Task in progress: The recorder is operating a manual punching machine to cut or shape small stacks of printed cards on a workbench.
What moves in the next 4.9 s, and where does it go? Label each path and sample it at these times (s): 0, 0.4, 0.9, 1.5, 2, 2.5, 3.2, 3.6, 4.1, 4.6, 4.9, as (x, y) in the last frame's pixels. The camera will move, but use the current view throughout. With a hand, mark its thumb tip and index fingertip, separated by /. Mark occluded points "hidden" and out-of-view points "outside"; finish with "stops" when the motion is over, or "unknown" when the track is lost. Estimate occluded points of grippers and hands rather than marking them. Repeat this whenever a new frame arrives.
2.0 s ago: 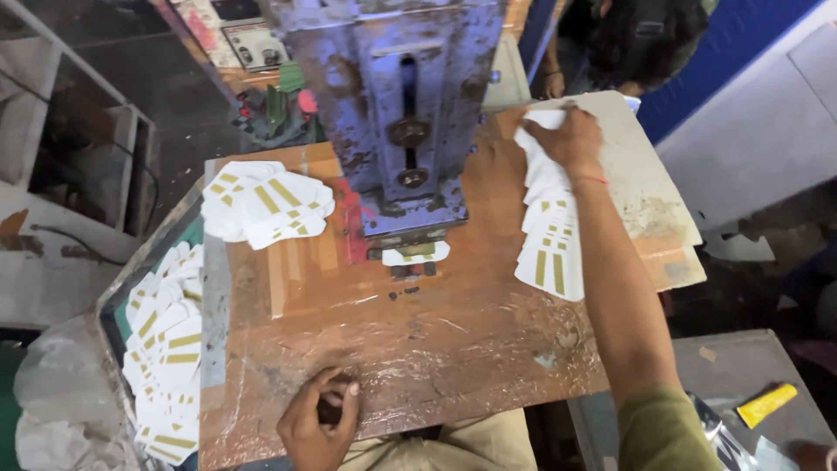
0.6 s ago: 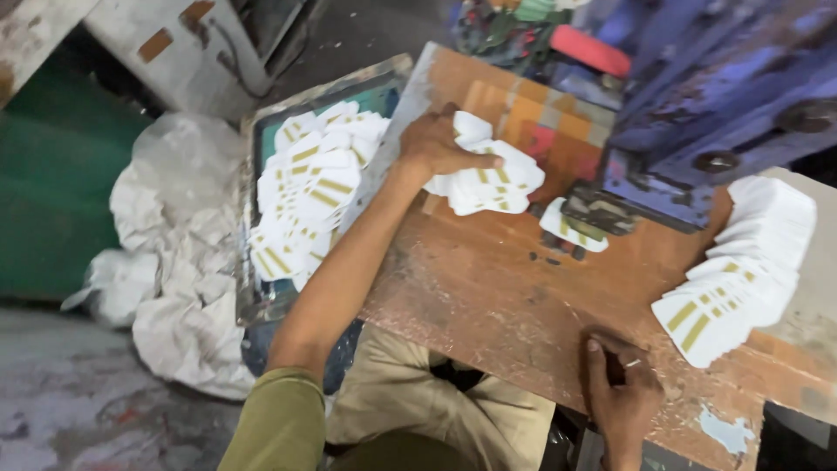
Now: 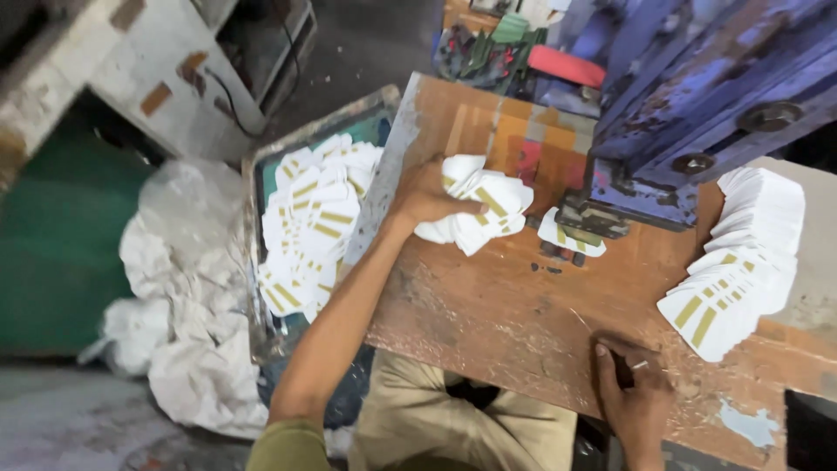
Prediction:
loose pile of white gold-striped cards: (476, 207) (436, 153) (431, 121) (468, 103) (500, 115) stops
white card with gold stripes: (572, 234) (572, 234) (572, 234) (572, 234) (572, 234) (572, 234) (572, 231) (518, 127) (481, 123) (469, 125) (469, 125)
white card with gold stripes: (697, 318) (697, 318) (697, 318) (697, 318) (698, 316) (631, 327) (625, 276) (579, 236) (569, 237) (569, 237) (563, 230)
white card with gold stripes: hidden hidden hidden hidden hidden (713, 317) (713, 317) (713, 317) (705, 308) (600, 298) (624, 261)
left hand: (482, 215)/(459, 170) (436, 158)/(420, 123) (433, 123)/(406, 91) (450, 102)/(395, 39) (488, 94)/(463, 68) (503, 145)/(498, 117) (539, 211)/(550, 203) (481, 132)/(488, 116) (448, 123)/(448, 94) (532, 207)/(544, 170) (534, 216)/(540, 213)
right hand: (602, 348)/(608, 340) (600, 345)/(605, 338) (602, 346)/(607, 339) (642, 343)/(651, 330) (680, 325)/(703, 307) (631, 341)/(637, 332) (554, 332)/(591, 282) (525, 281)/(548, 244) (692, 328)/(708, 313) (550, 350)/(572, 318) (551, 321)/(586, 273)

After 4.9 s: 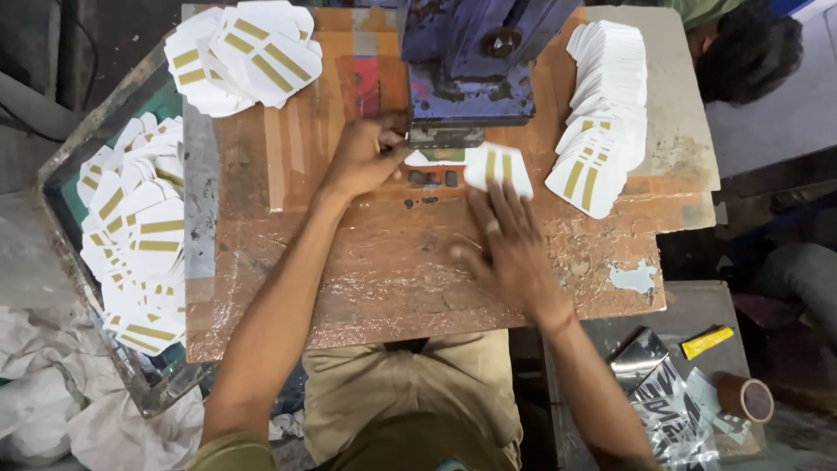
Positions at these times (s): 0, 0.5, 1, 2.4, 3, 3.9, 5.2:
white card with gold stripes: (438, 154) (315, 66) (310, 70) hidden hidden hidden hidden
white card with gold stripes: (498, 170) (456, 164) (456, 164) (302, 75) (300, 76) hidden hidden
white card with gold stripes: (582, 184) (582, 184) (581, 194) (447, 163) (447, 163) (324, 75) (305, 70)
white card with gold stripes: hidden hidden hidden (576, 195) (483, 213) (458, 166) (425, 137)
white card with gold stripes: hidden hidden hidden hidden (599, 185) (599, 185) (501, 157)
left hand: (405, 149)/(412, 144) (292, 79)/(280, 56) (303, 85)/(284, 42) (295, 82)/(270, 40) (394, 133)/(391, 89) (300, 83)/(273, 36) (391, 134)/(401, 128)
right hand: (452, 254)/(471, 192) (432, 245)/(442, 197) (580, 218)/(580, 207) (551, 222)/(568, 194) (475, 255)/(481, 237) (428, 244)/(446, 202) (453, 237)/(473, 176)

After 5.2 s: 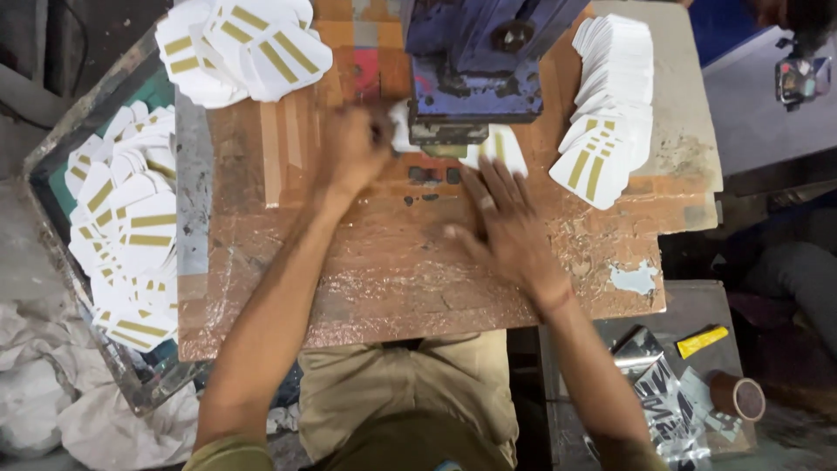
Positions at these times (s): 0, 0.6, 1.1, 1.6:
white card with gold stripes: (416, 130) (337, 53) (302, 60) (297, 64)
white card with gold stripes: (494, 152) (443, 156) stops
white card with gold stripes: (587, 175) (587, 175) (526, 208) (495, 212)
left hand: (381, 127)/(391, 121) (295, 62)/(290, 45) (273, 52)/(252, 20) (405, 140)/(405, 123)
right hand: (446, 234)/(466, 170) (511, 222)/(514, 187) (531, 230)/(532, 213) (451, 298)/(469, 231)

